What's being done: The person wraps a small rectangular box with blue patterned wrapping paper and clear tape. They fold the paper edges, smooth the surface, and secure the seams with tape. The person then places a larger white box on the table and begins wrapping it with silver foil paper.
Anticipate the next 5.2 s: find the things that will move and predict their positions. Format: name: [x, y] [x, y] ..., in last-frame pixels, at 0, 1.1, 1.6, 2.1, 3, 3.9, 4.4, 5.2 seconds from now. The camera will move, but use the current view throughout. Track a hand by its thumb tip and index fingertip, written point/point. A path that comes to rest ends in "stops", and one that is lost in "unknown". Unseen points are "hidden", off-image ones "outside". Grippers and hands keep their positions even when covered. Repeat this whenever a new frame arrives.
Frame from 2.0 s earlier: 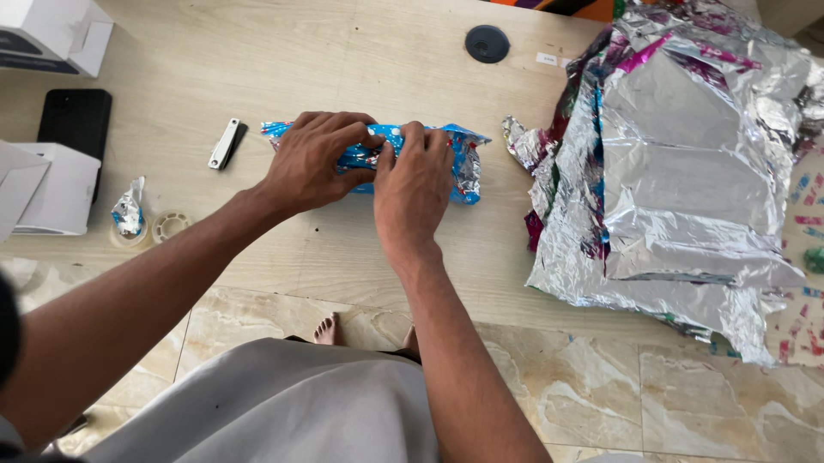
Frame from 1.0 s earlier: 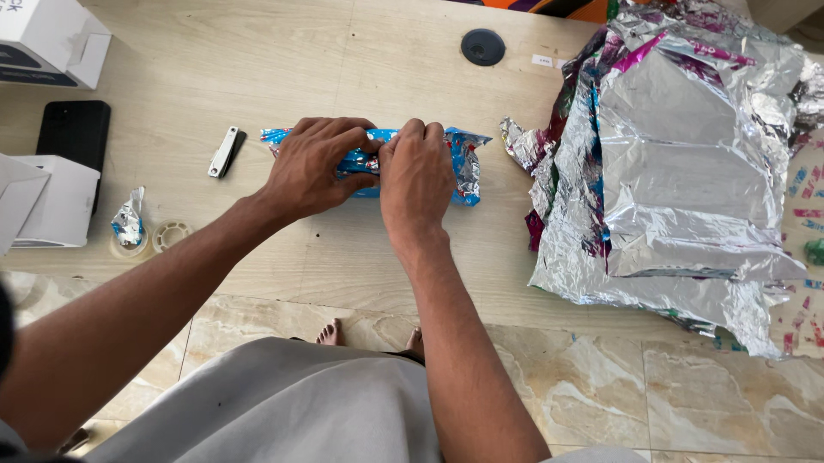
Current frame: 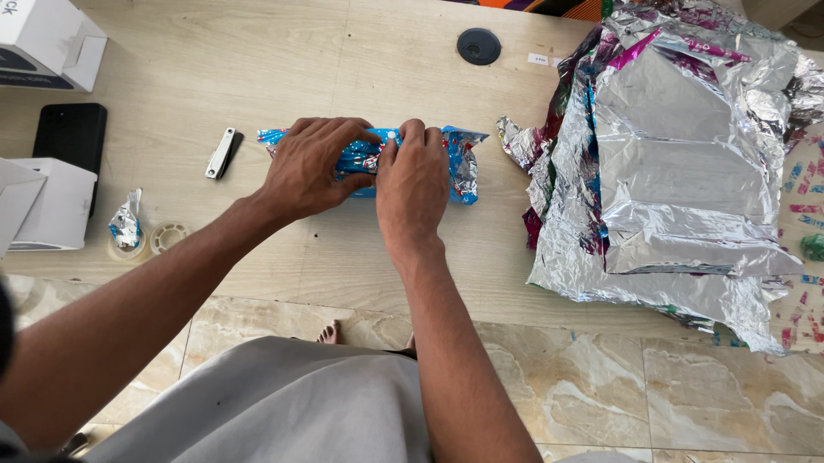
left hand: [374, 187]/[372, 141] [379, 196]/[376, 119] [377, 194]/[375, 122] [380, 196]/[380, 123] [368, 194]/[371, 128] [370, 194]/[369, 125] stops
right hand: [387, 138]/[400, 134] [382, 142]/[392, 141] [391, 138]/[397, 141] [417, 138]/[416, 134] [377, 141]/[396, 141] [379, 141]/[402, 136] [374, 151]/[404, 140] [373, 136]/[394, 139]

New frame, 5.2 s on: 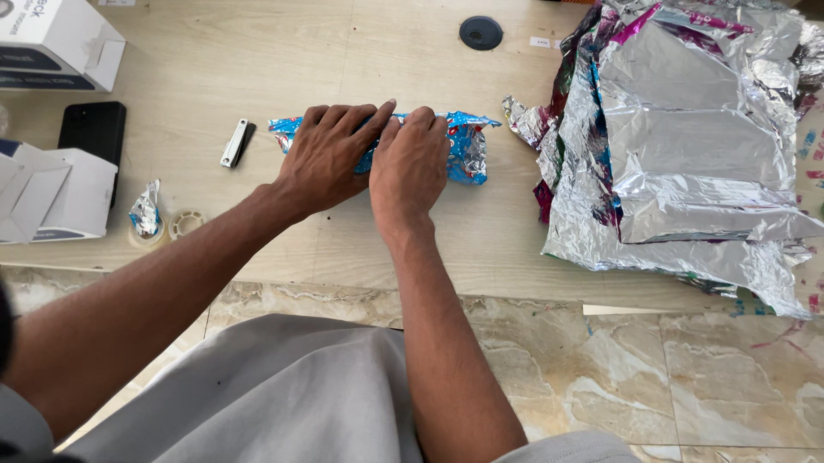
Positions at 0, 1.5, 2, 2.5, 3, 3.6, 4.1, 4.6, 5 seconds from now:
blue patterned foil wrapping sheet: [377, 145] [376, 147] [381, 153] [383, 152] [378, 149] [369, 142] [384, 145] [364, 164] [364, 164]
blue-stained clear tape strip: hidden hidden hidden hidden hidden [381, 117] [389, 173] [403, 218] [425, 262]
left hand: [382, 176]/[389, 105] [381, 164]/[386, 104] [378, 168]/[385, 103] [389, 166]/[396, 117] [380, 168]/[385, 124] [368, 164]/[379, 116] [355, 155]/[370, 105] unknown
right hand: [391, 118]/[411, 122] [390, 111]/[407, 123] [397, 119]/[403, 121] [398, 124]/[401, 133] [401, 142]/[404, 118] [378, 123]/[378, 127] [390, 181]/[390, 179] [409, 203]/[410, 195] [424, 264]/[430, 246]

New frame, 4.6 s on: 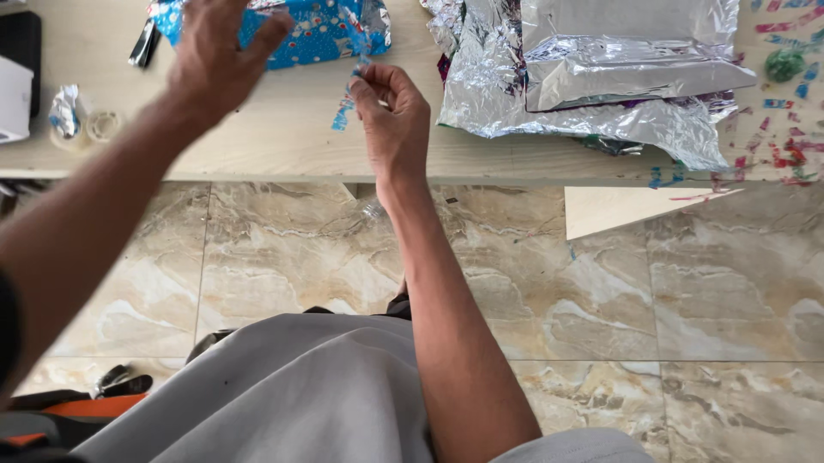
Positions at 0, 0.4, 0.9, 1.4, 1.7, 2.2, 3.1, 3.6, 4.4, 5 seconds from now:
blue-stained clear tape strip: [345, 103] [370, 148] [500, 187] [622, 159] [676, 132] [679, 48] [609, 49] [569, 50] [572, 60] [573, 67]
right hand: [350, 84]/[351, 77] [370, 153]/[376, 135] [501, 180]/[533, 154] [633, 179]/[629, 174] [699, 150]/[695, 149] [715, 60]/[711, 58] [644, 37]/[640, 38] [600, 38]/[599, 35] [595, 45]/[609, 41] [598, 59]/[619, 40]

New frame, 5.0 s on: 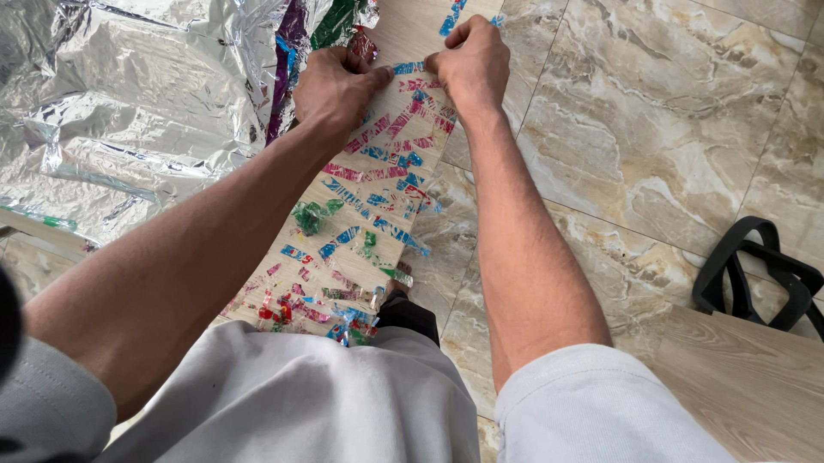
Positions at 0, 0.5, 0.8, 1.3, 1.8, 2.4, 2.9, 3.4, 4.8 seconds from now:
blue-stained clear tape strip: [408, 68] [404, 71] [403, 73] [365, 57] [365, 57] hidden hidden hidden hidden
left hand: [389, 74]/[372, 82] [385, 74]/[370, 79] [372, 80]/[361, 82] [330, 49]/[333, 54] [245, 56]/[255, 56] outside outside outside outside
right hand: [432, 63]/[451, 44] [417, 59]/[462, 38] [430, 62]/[470, 40] [387, 66]/[379, 41] outside outside outside outside outside

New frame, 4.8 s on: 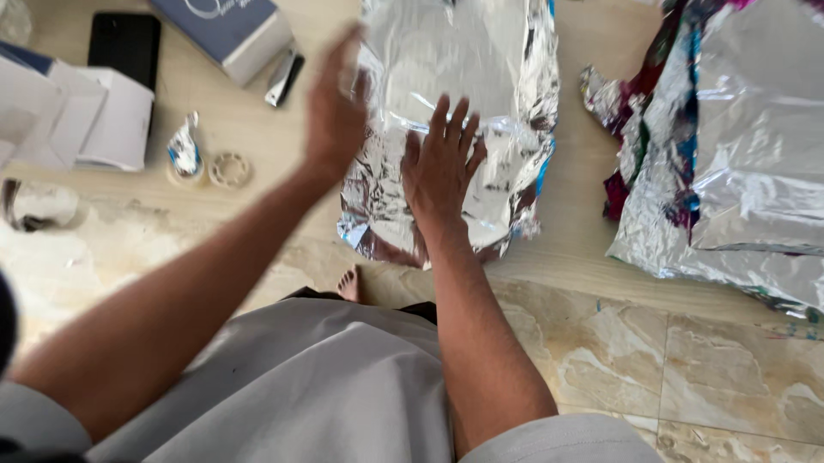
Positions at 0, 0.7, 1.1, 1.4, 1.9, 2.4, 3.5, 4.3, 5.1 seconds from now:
blue patterned foil wrapping sheet: [451, 116] [423, 142] [408, 156] [409, 137] [426, 101] [437, 94] [425, 119] [415, 117] [429, 60]

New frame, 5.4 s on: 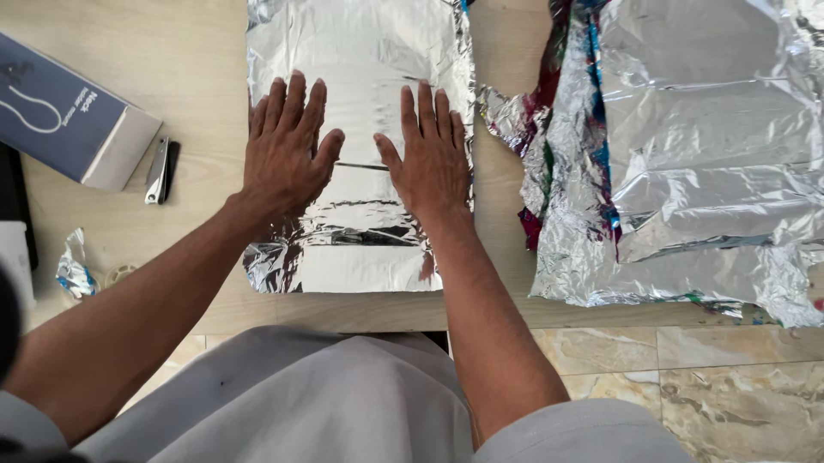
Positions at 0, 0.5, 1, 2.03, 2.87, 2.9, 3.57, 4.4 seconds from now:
blue patterned foil wrapping sheet: [360, 129] [376, 113] [353, 162] [371, 246] [406, 181] [418, 175] [586, 119] [584, 164]
left hand: [338, 135]/[316, 83] [364, 146]/[350, 97] [338, 234]/[321, 188] [302, 319]/[294, 291] [363, 235]/[330, 187] [370, 226]/[337, 177] [547, 121]/[508, 55] [590, 136]/[581, 63]
right hand: [377, 136]/[408, 86] [369, 173]/[391, 127] [364, 247]/[381, 198] [462, 286]/[495, 272] [500, 178]/[506, 104] [511, 169]/[516, 95] [685, 112]/[720, 69] [605, 115]/[666, 59]

